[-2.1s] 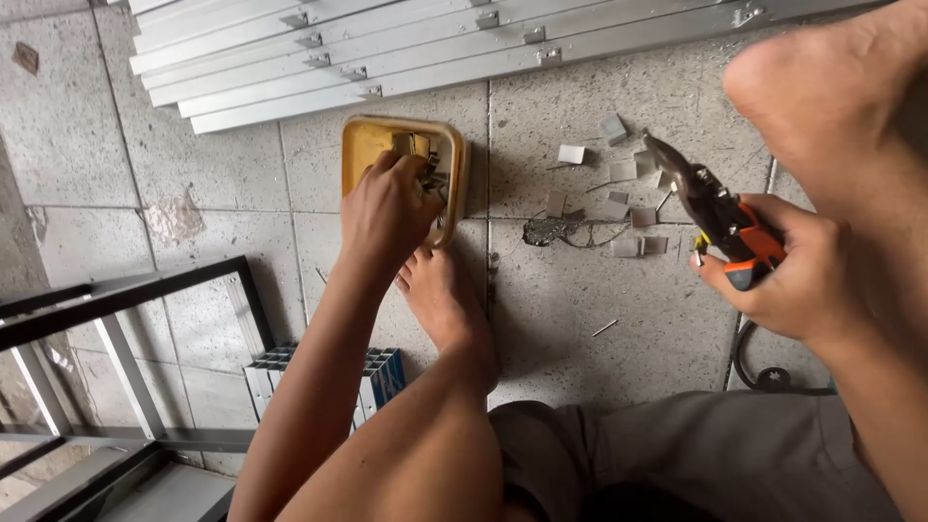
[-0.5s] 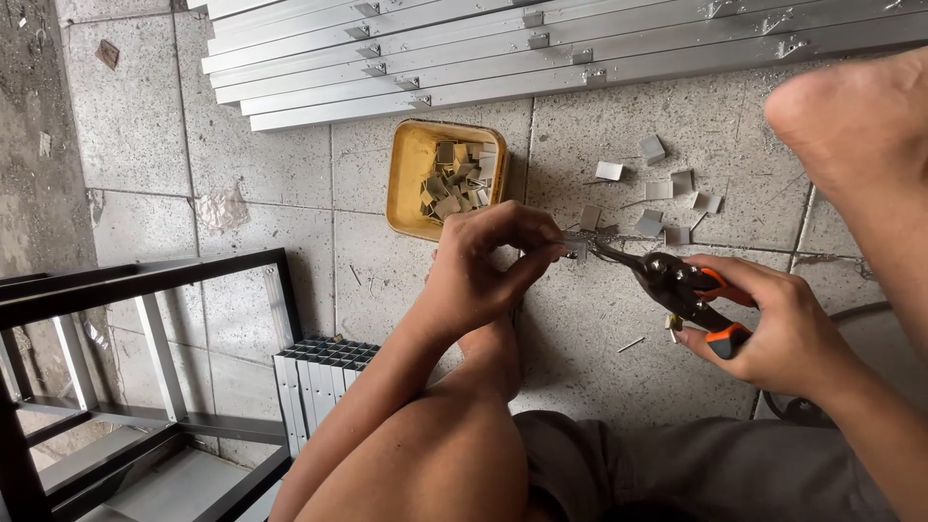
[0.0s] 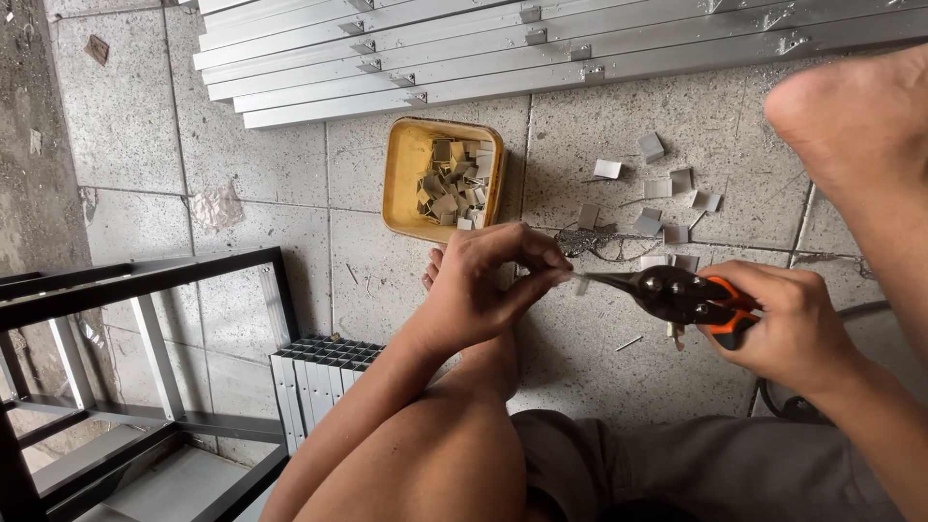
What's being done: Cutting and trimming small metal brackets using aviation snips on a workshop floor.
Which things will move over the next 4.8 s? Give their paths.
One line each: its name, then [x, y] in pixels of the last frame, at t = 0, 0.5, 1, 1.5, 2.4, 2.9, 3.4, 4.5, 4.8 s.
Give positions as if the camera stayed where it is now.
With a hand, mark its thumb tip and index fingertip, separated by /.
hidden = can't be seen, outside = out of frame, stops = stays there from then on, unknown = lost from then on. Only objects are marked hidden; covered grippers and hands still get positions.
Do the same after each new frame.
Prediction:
aviation snips with orange and black handles: [679, 294] [748, 228] [728, 245] [728, 244] [712, 259] [669, 282] [655, 306] [647, 302] [663, 279]
small aluminium angle bracket: [579, 281] [607, 267] hidden hidden hidden hidden hidden hidden hidden
small aluminium angle bracket: hidden hidden hidden hidden [516, 219] [552, 258] [567, 296] [523, 285] [512, 286]
left hand: [562, 277]/[559, 267] [591, 268]/[596, 258] [427, 161]/[435, 163] [440, 179]/[438, 179] [497, 245]/[499, 208] [532, 267]/[533, 256] [551, 299]/[542, 290] [526, 280]/[509, 272] [516, 280]/[502, 271]
right hand: [706, 313]/[704, 285] [730, 273]/[744, 250] [715, 293]/[727, 265] [716, 297]/[737, 265] [709, 312]/[724, 274] [690, 327]/[686, 266] [686, 349]/[665, 278] [694, 321]/[675, 274] [697, 317]/[692, 252]

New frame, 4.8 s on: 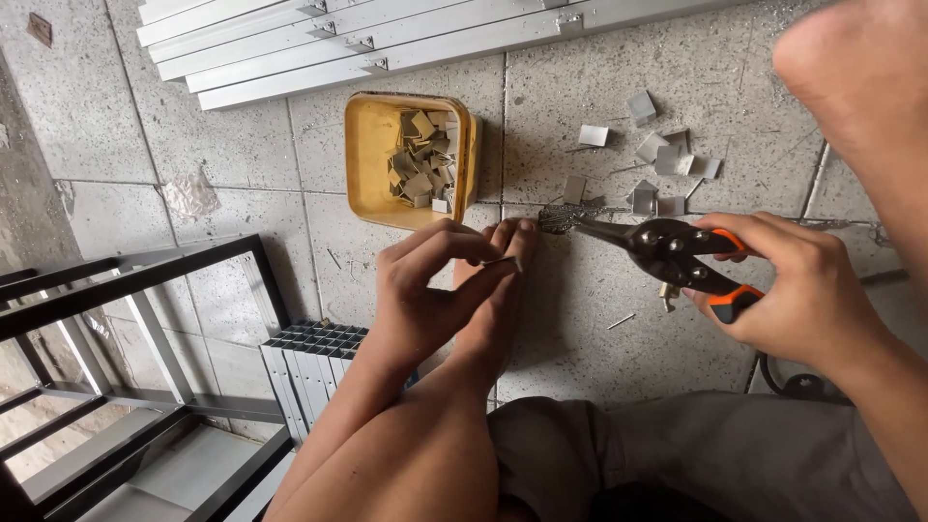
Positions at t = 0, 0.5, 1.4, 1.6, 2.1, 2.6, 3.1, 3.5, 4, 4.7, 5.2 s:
aviation snips with orange and black handles: [671, 254] [657, 290] [727, 255] [714, 252] [684, 330] [720, 238] [676, 275] [672, 261] [635, 280] [629, 274] [629, 275]
small aluminium angle bracket: [508, 264] [569, 279] [685, 223] stops
small aluminium angle bracket: hidden hidden hidden hidden hidden [412, 182] [539, 240] [461, 203] [172, 115] [178, 102] [180, 91]
left hand: [506, 269]/[489, 261] [541, 271]/[541, 256] [417, 153]/[422, 154] [413, 168]/[396, 166] [392, 165]/[389, 149] [411, 193]/[420, 176] [536, 253]/[525, 238] [473, 206]/[467, 196] [165, 130]/[154, 114] [192, 92]/[179, 85] [195, 91]/[183, 82]
right hand: [709, 293]/[705, 223] [684, 328]/[670, 262] [729, 302]/[726, 244] [724, 298]/[724, 240] [725, 373]/[698, 361] [727, 328]/[679, 275] [674, 334]/[667, 266] [676, 327]/[673, 259] [651, 328]/[640, 261] stops

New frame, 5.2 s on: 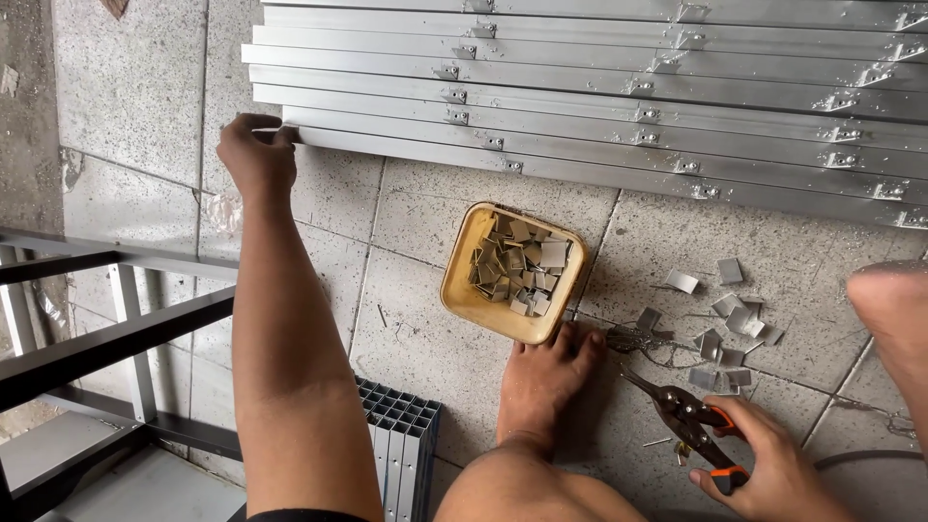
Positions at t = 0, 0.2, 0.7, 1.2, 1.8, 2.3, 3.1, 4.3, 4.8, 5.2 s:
aviation snips with orange and black handles: [686, 418] [680, 418] [674, 422] [710, 416] [745, 422] [734, 436] [771, 444] [753, 445] [752, 453] [770, 459]
small aluminium angle bracket: [270, 130] [274, 130] [281, 133] [255, 117] [722, 408] [745, 435] [764, 451] [770, 484] [773, 482] [787, 503]
left hand: [285, 134]/[275, 122] [293, 134]/[282, 124] [263, 136]/[277, 130] [259, 125]/[246, 71] [718, 418]/[714, 404] [736, 438]/[732, 429] [750, 450]/[738, 439] [753, 481]/[749, 467] [754, 480]/[744, 468] [764, 493]/[767, 482]
right hand: [699, 473]/[704, 403] [695, 474]/[699, 402] [694, 480]/[700, 407] [717, 478]/[732, 407] [736, 488]/[758, 405] [732, 490]/[762, 416] [779, 487]/[815, 418] [766, 471]/[788, 427] [745, 487]/[782, 421] [778, 483]/[793, 441]

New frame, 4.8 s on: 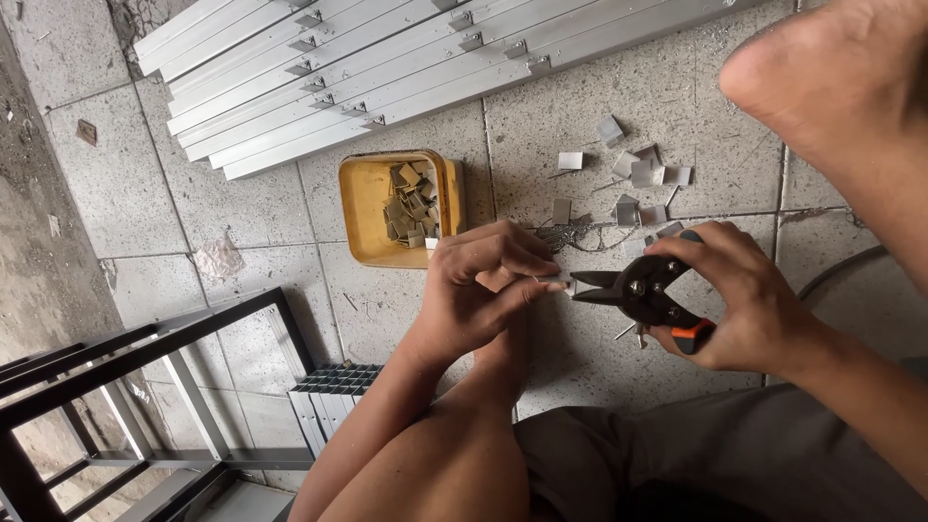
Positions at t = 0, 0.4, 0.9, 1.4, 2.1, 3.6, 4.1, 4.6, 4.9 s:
aviation snips with orange and black handles: [647, 291] [661, 290] [722, 222] [687, 242] [669, 266] [652, 287] [654, 293] [703, 222] [707, 224]
small aluminium angle bracket: [561, 284] [578, 298] [589, 235] [598, 180] stops
small aluminium angle bracket: hidden hidden hidden hidden [478, 247] [556, 299] [555, 304] [567, 270] [568, 254]
left hand: [557, 292]/[542, 284] [571, 300]/[565, 288] [582, 259]/[589, 183] [407, 205]/[414, 189] [471, 256]/[462, 243] [536, 297]/[534, 291] [534, 301]/[536, 295] [548, 276]/[557, 255] [490, 232]/[492, 173]
right hand: [662, 328]/[653, 250] [683, 312]/[667, 264] [709, 281]/[729, 231] [699, 300]/[700, 231] [685, 317]/[681, 242] [683, 315]/[662, 249] [681, 314]/[660, 265] [698, 269]/[710, 258] [699, 277]/[700, 248]

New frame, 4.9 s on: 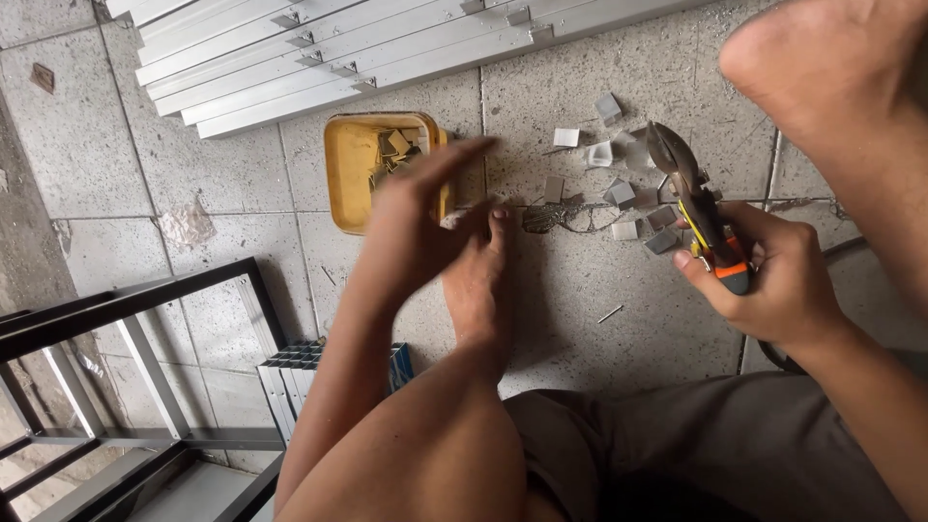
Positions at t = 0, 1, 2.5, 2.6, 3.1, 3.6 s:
aviation snips with orange and black handles: [699, 210] [678, 244] [628, 279] [635, 275] [776, 189] [765, 186]
small aluminium angle bracket: [566, 228] [572, 183] [572, 183] [572, 183] hidden hidden
small aluminium angle bracket: hidden [452, 197] [539, 262] [539, 253] hidden hidden
left hand: [484, 204]/[492, 141] [449, 202]/[442, 198] [525, 259]/[524, 252] [530, 257]/[525, 250] [605, 185]/[608, 158] [604, 171]/[604, 162]
right hand: [688, 262]/[690, 234] [675, 285]/[679, 266] [645, 312]/[633, 247] [651, 312]/[639, 248] [727, 259]/[749, 208] [722, 262]/[738, 201]

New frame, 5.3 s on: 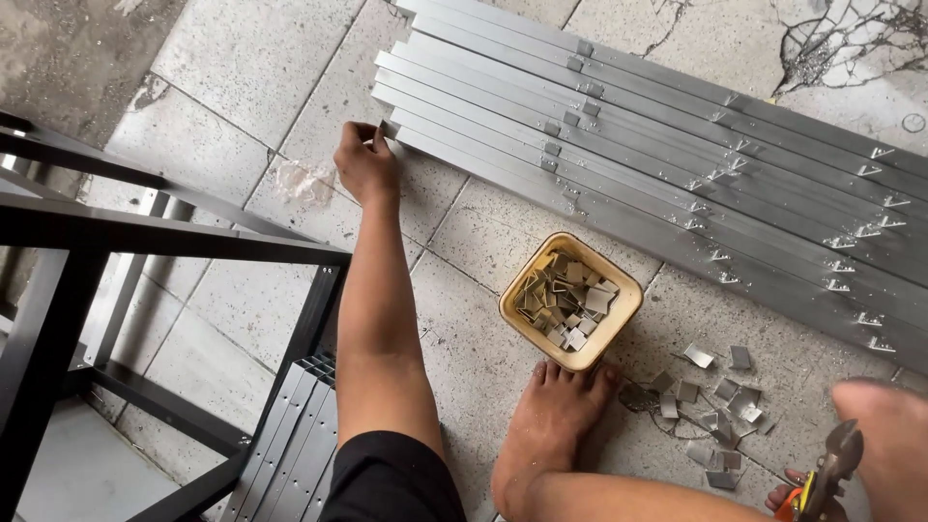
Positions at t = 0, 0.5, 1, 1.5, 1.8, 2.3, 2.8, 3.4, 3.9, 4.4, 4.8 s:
aviation snips with orange and black handles: hidden hidden hidden [780, 489] [791, 488] [783, 497] [827, 505] outside [927, 510] [900, 503] [775, 519]
small aluminium angle bracket: [383, 132] [386, 130] [396, 134] [394, 132] [389, 133] [361, 113] [766, 365] hidden hidden hidden hidden
small aluminium angle bracket: hidden hidden hidden hidden hidden hidden hidden hidden hidden [638, 306] [722, 414]
left hand: [376, 134]/[371, 132] [383, 135]/[379, 132] [394, 138]/[389, 134] [382, 155]/[389, 124] [387, 131]/[392, 124] [361, 108]/[362, 100] [742, 351]/[776, 351] [598, 370]/[603, 347] [590, 330]/[588, 333] [642, 324]/[641, 303] [708, 417]/[721, 398]

